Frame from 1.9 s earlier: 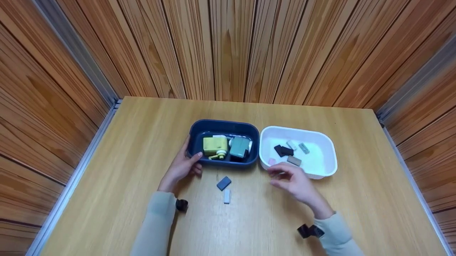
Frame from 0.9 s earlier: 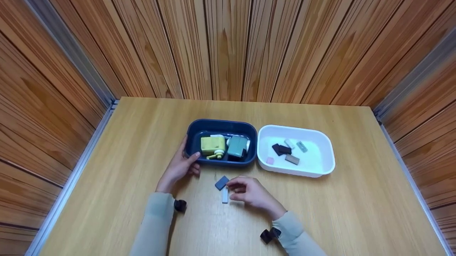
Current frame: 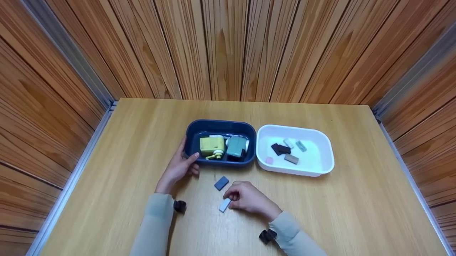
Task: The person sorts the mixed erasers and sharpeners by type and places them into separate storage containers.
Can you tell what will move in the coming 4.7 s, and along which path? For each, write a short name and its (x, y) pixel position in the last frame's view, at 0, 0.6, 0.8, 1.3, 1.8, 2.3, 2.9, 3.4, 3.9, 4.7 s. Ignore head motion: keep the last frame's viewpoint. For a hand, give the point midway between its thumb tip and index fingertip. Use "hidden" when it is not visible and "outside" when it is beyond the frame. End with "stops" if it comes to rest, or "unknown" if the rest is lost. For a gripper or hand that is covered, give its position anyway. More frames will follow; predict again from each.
white rectangular eraser: (224, 205) (225, 205) (225, 204) (227, 198) (234, 189) (237, 186) (242, 176) (254, 157) (277, 143) (312, 140)
right hand: (229, 203) (231, 203) (231, 203) (233, 197) (240, 188) (244, 186) (249, 175) (261, 157) (286, 144) (321, 140)

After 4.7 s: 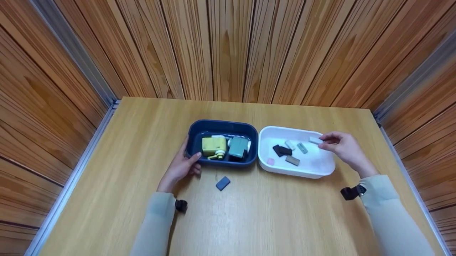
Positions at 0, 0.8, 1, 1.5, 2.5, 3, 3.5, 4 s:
white rectangular eraser: (316, 141) (320, 142) (301, 154) stops
right hand: (322, 142) (327, 145) (327, 145) (327, 145) (304, 153) (281, 166) (257, 180) (240, 185)

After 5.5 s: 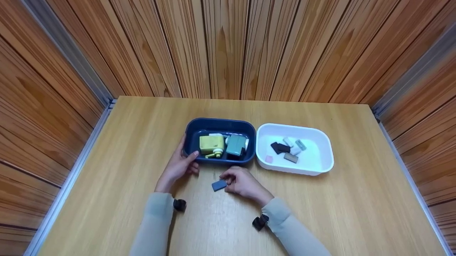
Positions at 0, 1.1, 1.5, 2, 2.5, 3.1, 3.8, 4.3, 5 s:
dark blue eraser: (219, 185) (220, 186) (221, 184) (224, 179) (229, 174) (243, 165) (274, 150) (297, 142) (318, 141)
right hand: (226, 185) (227, 187) (228, 185) (231, 179) (236, 174) (251, 166) (282, 152) (302, 143) (325, 142)

